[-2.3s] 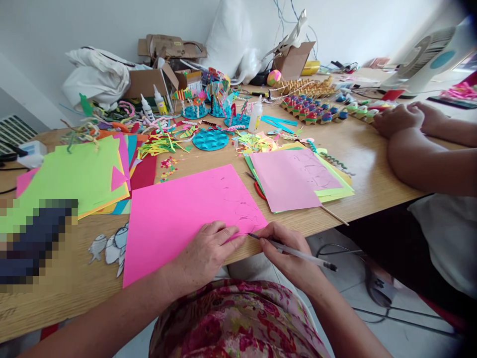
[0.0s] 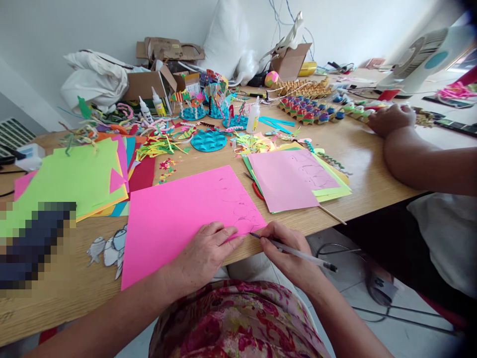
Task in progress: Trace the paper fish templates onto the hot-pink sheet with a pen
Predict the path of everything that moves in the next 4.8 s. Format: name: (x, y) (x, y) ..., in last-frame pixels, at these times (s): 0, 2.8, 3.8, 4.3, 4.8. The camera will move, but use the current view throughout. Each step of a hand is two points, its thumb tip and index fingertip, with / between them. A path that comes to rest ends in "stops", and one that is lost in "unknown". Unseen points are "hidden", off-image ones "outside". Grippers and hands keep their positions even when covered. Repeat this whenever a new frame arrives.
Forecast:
clear pen with black ends: (294, 252) (276, 192) (260, 149) (244, 161) (233, 172)
left hand: (226, 249)/(244, 238) (190, 195)/(194, 186) (197, 189)/(207, 188) (202, 188)/(211, 190) (204, 190)/(210, 191)
right hand: (263, 239)/(263, 244) (277, 199)/(267, 191) (249, 142)/(241, 141) (227, 162)/(226, 163) (220, 172)/(217, 173)

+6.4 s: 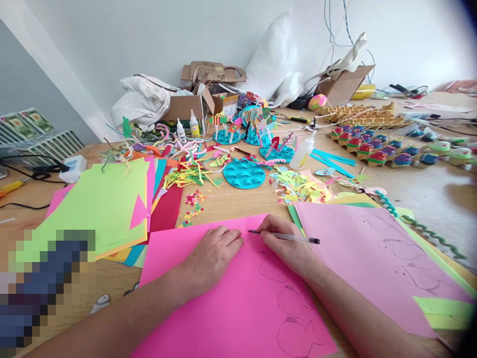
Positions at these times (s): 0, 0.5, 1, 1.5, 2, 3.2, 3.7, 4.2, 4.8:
right hand: (267, 234)/(263, 236) (259, 229)/(256, 230) (261, 230)/(258, 232) (267, 233)/(264, 235) (258, 228)/(254, 229) (264, 231)/(261, 234) (259, 231)/(257, 234) stops

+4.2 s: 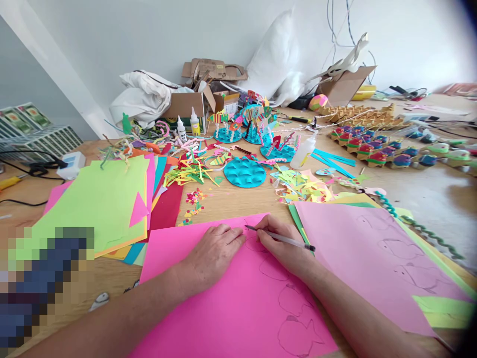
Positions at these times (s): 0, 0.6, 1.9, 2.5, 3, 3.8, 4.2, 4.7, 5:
clear pen with black ends: (280, 238) (280, 236) (280, 236) (279, 237) (280, 237) (322, 247) (295, 255) stops
left hand: (237, 248)/(246, 240) (237, 248)/(247, 239) (236, 248)/(246, 239) (236, 249)/(246, 240) (236, 248)/(246, 240) (233, 251)/(249, 247) (232, 257)/(253, 255) stops
right hand: (261, 231)/(259, 234) (260, 231)/(258, 234) (260, 230)/(259, 234) (260, 230)/(259, 234) (259, 230)/(259, 234) (281, 236)/(276, 235) (271, 245)/(267, 248) stops

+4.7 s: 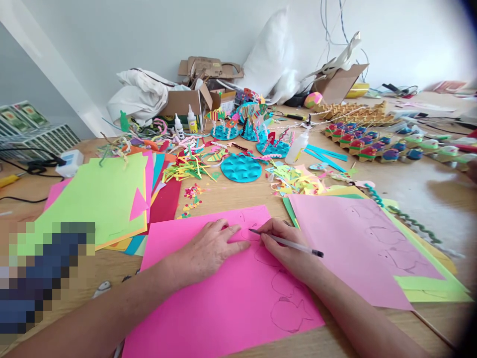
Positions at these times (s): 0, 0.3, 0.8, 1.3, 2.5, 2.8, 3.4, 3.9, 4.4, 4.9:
right hand: (264, 234)/(260, 237) (263, 234)/(260, 237) (271, 240)/(269, 244) (270, 237)/(268, 242) (272, 242)/(272, 245) (272, 241)/(271, 245) (266, 235)/(263, 239) (273, 242)/(272, 246) (271, 240)/(270, 244) (266, 240)/(264, 243)

